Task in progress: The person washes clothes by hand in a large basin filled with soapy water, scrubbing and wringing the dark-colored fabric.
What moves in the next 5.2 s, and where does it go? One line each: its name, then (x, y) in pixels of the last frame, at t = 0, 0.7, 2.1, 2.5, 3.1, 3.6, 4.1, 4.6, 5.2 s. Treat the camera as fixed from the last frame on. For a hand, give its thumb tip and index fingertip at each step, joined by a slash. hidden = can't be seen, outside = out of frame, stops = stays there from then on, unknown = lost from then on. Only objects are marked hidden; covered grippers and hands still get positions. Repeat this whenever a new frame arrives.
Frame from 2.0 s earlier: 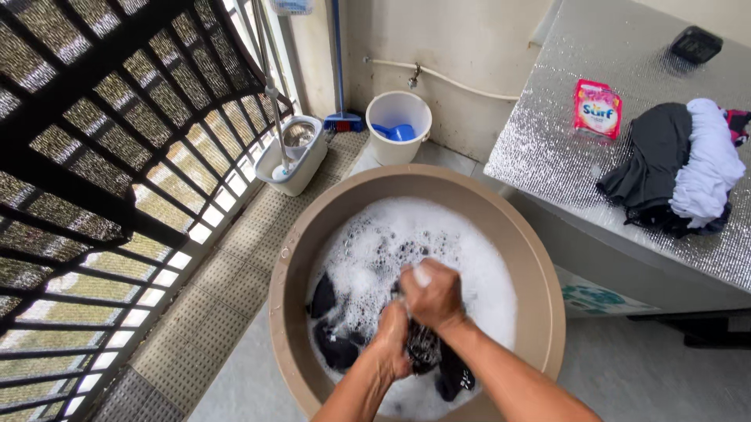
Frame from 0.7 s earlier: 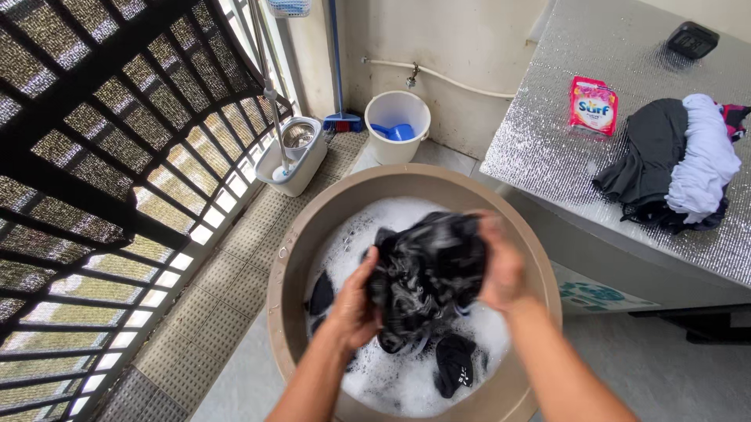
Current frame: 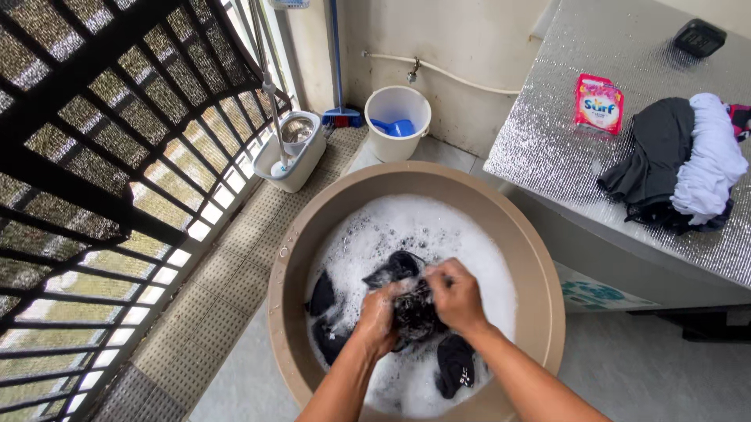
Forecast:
left hand: (401, 285)/(412, 291) (384, 292)/(393, 286) (406, 299)/(409, 303) (377, 279)/(401, 278) (395, 278)/(412, 293) (392, 305)/(372, 300) (377, 281)/(388, 287) (407, 290)/(420, 300) (411, 273)/(416, 288)
right hand: (427, 278)/(430, 284) (449, 267)/(438, 265) (424, 286)/(419, 291) (458, 251)/(432, 250) (393, 304)/(401, 321) (405, 317)/(402, 291) (453, 262)/(443, 262) (405, 273)/(415, 286) (378, 305)/(374, 307)

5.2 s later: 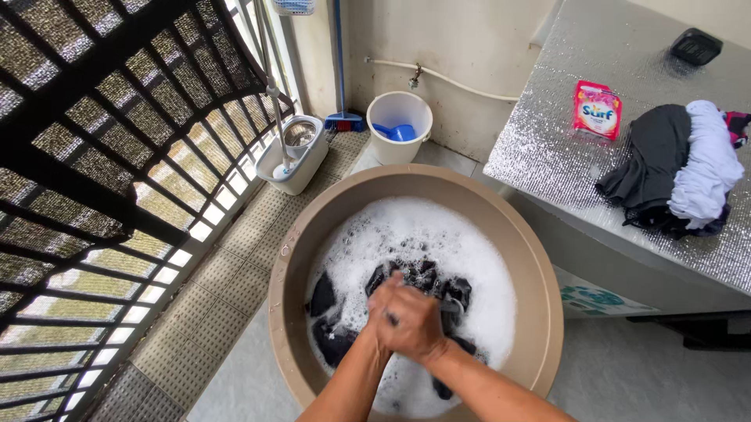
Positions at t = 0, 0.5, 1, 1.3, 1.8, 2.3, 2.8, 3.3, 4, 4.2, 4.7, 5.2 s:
wet black garment with white-striped trim: (418, 298) (419, 297) (418, 304) (418, 315) (417, 315) (414, 317) (402, 294) (417, 293) (413, 301) (412, 307) (416, 287) (409, 291)
left hand: (411, 271)/(416, 286) (400, 320)/(396, 300) (403, 267)/(416, 282) (399, 273)/(419, 279) (423, 291)/(412, 292) (394, 271)/(426, 292) (377, 259)/(410, 272) (381, 253)/(414, 266) (414, 275)/(432, 286) (405, 256)/(422, 267) (388, 268)/(410, 273) (400, 262)/(418, 278)
right hand: (378, 301)/(374, 303) (450, 284)/(457, 268) (401, 283)/(402, 278) (400, 268)/(412, 274) (409, 231)/(418, 246) (388, 246)/(403, 262) (436, 300)/(424, 279) (449, 254)/(448, 233) (410, 269)/(418, 275) (403, 287)/(416, 262) (446, 265)/(438, 240) (389, 301)/(393, 301)

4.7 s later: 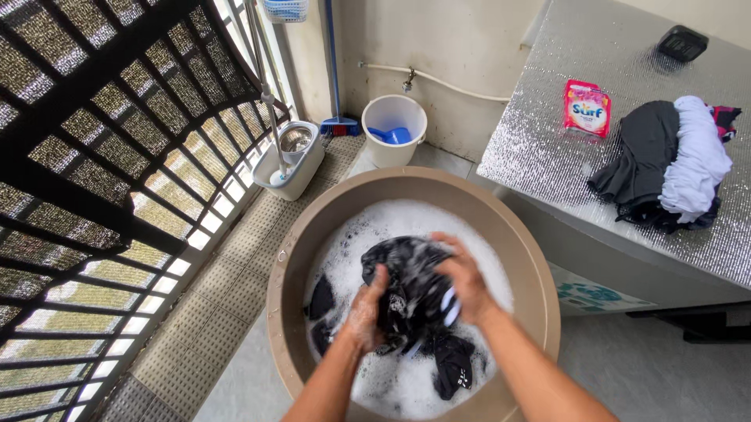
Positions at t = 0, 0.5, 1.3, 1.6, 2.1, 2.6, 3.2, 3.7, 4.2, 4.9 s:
wet black garment with white-striped trim: (411, 291) (404, 295) (414, 318) (411, 299) (391, 295) (405, 298) (401, 316) (407, 295) (402, 301) (405, 305)
left hand: (383, 272)/(405, 277) (396, 267)/(413, 281) (405, 275)/(410, 291) (411, 294)/(421, 296) (374, 261)/(402, 272) (381, 261)/(404, 271) (404, 271)/(414, 273) (382, 282)/(387, 290) (393, 278)/(408, 290) (404, 308)/(403, 303)
right hand: (440, 268)/(431, 243) (384, 305)/(389, 305) (406, 250)/(411, 260) (426, 217)/(438, 224) (405, 331)/(399, 309) (447, 239)/(435, 240) (386, 288)/(401, 279) (442, 258)/(439, 241) (387, 290)/(394, 303) (414, 293)/(418, 287)

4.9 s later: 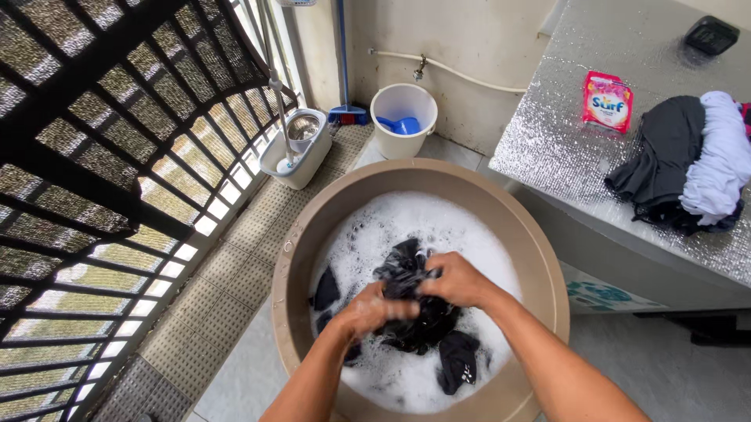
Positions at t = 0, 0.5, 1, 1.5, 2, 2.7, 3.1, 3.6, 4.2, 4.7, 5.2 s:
wet black garment with white-striped trim: (413, 302) (413, 310) (416, 319) (405, 291) (411, 301) (415, 295) (408, 296) (425, 299) (424, 306) (415, 294) (420, 301)
left hand: (413, 305)/(411, 300) (387, 281)/(411, 286) (393, 271)/(404, 271) (376, 253)/(403, 269) (411, 285)/(427, 295) (399, 256)/(427, 265) (410, 270)/(428, 280) (417, 282)/(417, 280) (412, 276)/(424, 284) (398, 316)/(399, 302) (415, 287)/(413, 287)
right hand: (423, 290)/(427, 284) (392, 273)/(400, 286) (389, 267)/(395, 269) (403, 234)/(409, 241) (424, 217)/(427, 231) (428, 269)/(433, 251) (409, 281)/(412, 287) (459, 273)/(449, 254) (441, 248)/(449, 265) (451, 280)/(445, 273) (432, 226)/(438, 248)

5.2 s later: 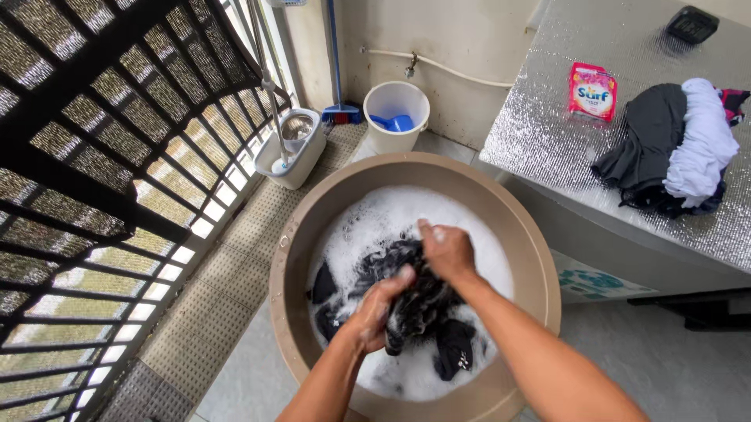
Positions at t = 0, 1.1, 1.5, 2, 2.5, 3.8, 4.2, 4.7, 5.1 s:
left hand: (405, 280)/(404, 280) (392, 268)/(379, 256) (386, 287)/(394, 277) (372, 268)/(382, 285) (400, 273)/(419, 287) (400, 288)/(409, 290) (410, 287)/(426, 296) (397, 262)/(416, 279) (382, 265)/(395, 281)
right hand: (420, 219)/(427, 241) (421, 315)/(411, 294) (405, 311)/(399, 304) (456, 254)/(449, 249) (406, 266)/(412, 279) (463, 237)/(453, 246) (398, 259)/(409, 278) (395, 287)/(401, 280) (428, 275)/(419, 251)

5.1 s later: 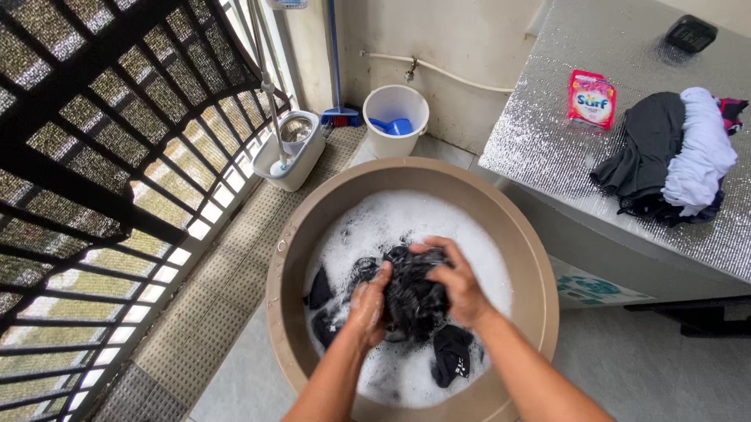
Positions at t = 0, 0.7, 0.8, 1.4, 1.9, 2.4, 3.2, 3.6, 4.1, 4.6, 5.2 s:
wet black garment with white-striped trim: (411, 293) (408, 297) (413, 292) (413, 286) (414, 301) (418, 296) (389, 284) (396, 295) (397, 300) (410, 297) (401, 310)
left hand: (383, 267)/(396, 282) (403, 282)/(411, 299) (400, 276)/(410, 292) (415, 307)/(408, 302) (389, 263)/(411, 279) (389, 272)/(403, 284) (356, 243)/(384, 253) (400, 270)/(417, 276) (400, 274)/(415, 278) (387, 262)/(408, 272) (402, 275)/(422, 287)
right hand: (430, 277)/(421, 253) (396, 270)/(402, 268) (389, 282)/(396, 282) (424, 271)/(420, 261) (398, 262)/(404, 270) (372, 293)/(387, 295) (431, 312)/(427, 299) (385, 301)/(391, 279) (388, 298)/(390, 290) (428, 269)/(422, 247) (406, 270)/(404, 265)

